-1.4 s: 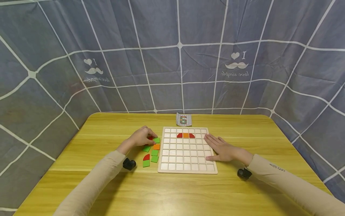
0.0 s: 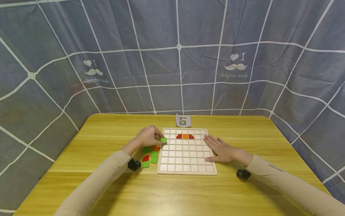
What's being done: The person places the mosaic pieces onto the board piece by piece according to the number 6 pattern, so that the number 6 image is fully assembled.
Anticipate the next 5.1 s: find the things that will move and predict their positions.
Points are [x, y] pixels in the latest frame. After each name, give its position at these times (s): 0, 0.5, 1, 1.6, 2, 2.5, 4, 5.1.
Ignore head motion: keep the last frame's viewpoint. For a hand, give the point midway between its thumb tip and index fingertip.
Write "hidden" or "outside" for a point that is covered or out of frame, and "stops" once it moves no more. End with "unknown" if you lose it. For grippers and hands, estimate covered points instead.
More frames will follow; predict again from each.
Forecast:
green square tile: [164, 140] [172, 140] [179, 141] stops
left hand: [161, 141] [170, 141] [176, 142] [177, 142] [177, 143] [176, 142] [156, 147] [154, 147]

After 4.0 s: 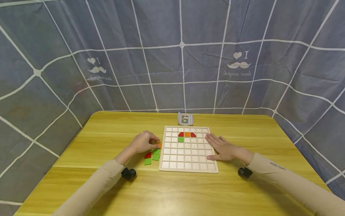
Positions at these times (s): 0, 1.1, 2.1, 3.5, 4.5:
orange square tile: [158, 145] [158, 144] [159, 142] [180, 145] [181, 145]
left hand: [158, 145] [156, 144] [157, 144] [179, 145] [179, 146]

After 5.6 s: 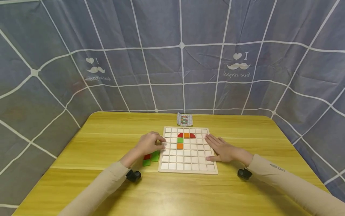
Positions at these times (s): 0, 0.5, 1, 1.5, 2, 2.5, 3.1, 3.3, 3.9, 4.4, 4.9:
green square tile: [156, 153] [156, 153] [156, 152] [155, 150] [155, 150] [156, 150] [157, 150] [157, 149] [159, 147] [169, 146] [180, 146]
left hand: [164, 146] [157, 152] [156, 152] [155, 149] [153, 151] [154, 151] [155, 151] [155, 151] [157, 149] [168, 148] [178, 147]

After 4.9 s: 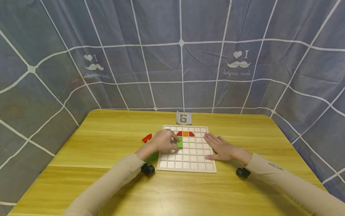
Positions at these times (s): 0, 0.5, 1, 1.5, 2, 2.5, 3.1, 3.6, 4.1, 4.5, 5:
left hand: [177, 145] [183, 145] [184, 145] [184, 146] [184, 146] [172, 141] [153, 137] [148, 136] [151, 137] stops

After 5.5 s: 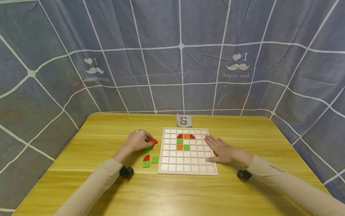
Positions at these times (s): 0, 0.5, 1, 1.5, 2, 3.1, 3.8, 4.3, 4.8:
red quarter-circle tile: [154, 141] [161, 141] [171, 142] [181, 144] [189, 145] [193, 147] stops
left hand: [151, 142] [158, 142] [168, 144] [178, 144] [186, 146] [190, 148] [191, 148] [191, 148] [183, 146]

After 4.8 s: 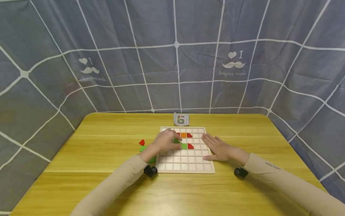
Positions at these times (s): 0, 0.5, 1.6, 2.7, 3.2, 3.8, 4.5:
green square tile: [143, 149] [143, 149] [143, 149] [143, 149] [143, 149] [143, 149] [150, 145]
left hand: [180, 145] [167, 143] [144, 149] [141, 150] [141, 151] [141, 150] [149, 147]

